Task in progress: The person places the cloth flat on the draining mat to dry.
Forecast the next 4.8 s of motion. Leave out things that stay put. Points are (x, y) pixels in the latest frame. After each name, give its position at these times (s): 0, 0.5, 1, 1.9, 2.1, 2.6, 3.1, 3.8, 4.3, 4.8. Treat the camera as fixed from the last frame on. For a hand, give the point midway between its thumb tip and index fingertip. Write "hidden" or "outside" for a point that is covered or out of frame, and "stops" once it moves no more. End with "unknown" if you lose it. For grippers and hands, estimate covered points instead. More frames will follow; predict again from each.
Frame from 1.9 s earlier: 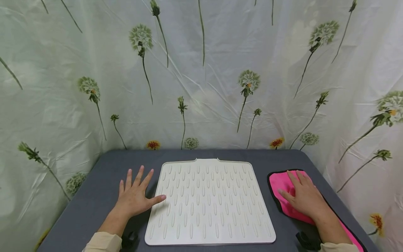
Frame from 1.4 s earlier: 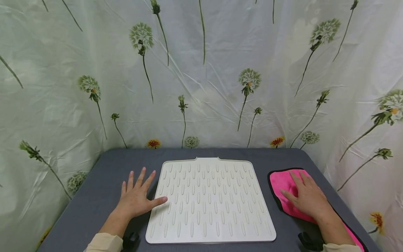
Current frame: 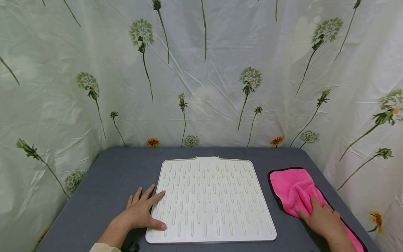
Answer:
pink cloth with black trim: (307, 201) (305, 201) (307, 198) (311, 184) (308, 183) (291, 180) (267, 179) (239, 181) (220, 182) (205, 187)
right hand: (304, 205) (307, 206) (317, 202) (326, 186) (324, 184) (303, 179) (280, 176) (250, 176) (231, 178) (215, 181)

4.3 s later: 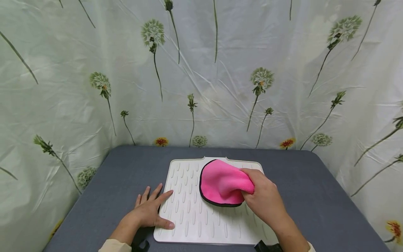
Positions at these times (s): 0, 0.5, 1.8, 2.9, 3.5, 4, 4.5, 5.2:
pink cloth with black trim: (229, 184) (214, 188) (212, 197) (219, 199) stops
right hand: (240, 180) (224, 182) (214, 201) (224, 191) (242, 203) (242, 207) stops

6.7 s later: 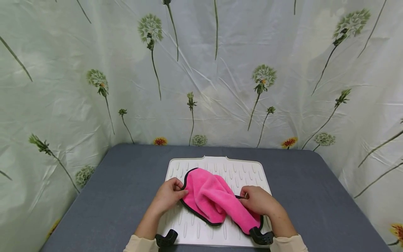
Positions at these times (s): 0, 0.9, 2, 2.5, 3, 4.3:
left hand: (183, 193) (176, 189) (168, 181) (167, 179) (172, 181) (205, 214)
right hand: (239, 203) (248, 194) (256, 193) (259, 192) (258, 193) (247, 192)

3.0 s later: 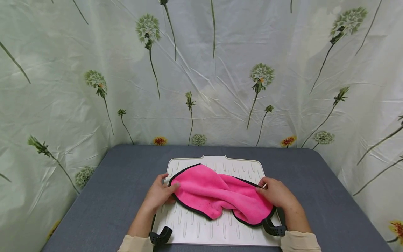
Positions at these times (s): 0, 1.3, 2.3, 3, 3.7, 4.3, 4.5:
left hand: (171, 181) (205, 213) (211, 214) (199, 203) (197, 197) (193, 194) (190, 194)
right hand: (257, 192) (246, 191) (238, 186) (242, 187) (242, 190) (243, 191) (246, 192)

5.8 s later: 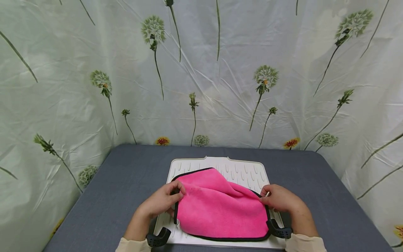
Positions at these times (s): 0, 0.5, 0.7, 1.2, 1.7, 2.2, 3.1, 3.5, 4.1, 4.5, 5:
left hand: (182, 196) (182, 205) (181, 206) (179, 190) (169, 187) (169, 182) (174, 172) (175, 168) (177, 167) (177, 165) (178, 160)
right hand: (261, 203) (262, 206) (262, 207) (253, 199) (242, 191) (229, 183) (230, 176) (237, 170) (232, 169) (235, 167) (244, 163)

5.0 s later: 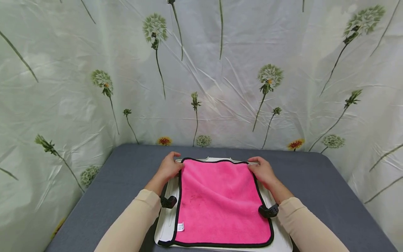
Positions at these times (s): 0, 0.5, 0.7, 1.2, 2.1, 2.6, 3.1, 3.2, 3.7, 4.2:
left hand: (180, 161) (180, 159) (180, 158) (182, 157) (178, 184) (177, 198) (173, 210) (172, 211) (171, 216) (170, 219)
right hand: (247, 164) (252, 163) (253, 162) (253, 161) (257, 184) (260, 194) (267, 216) (267, 220) (269, 225) (271, 230)

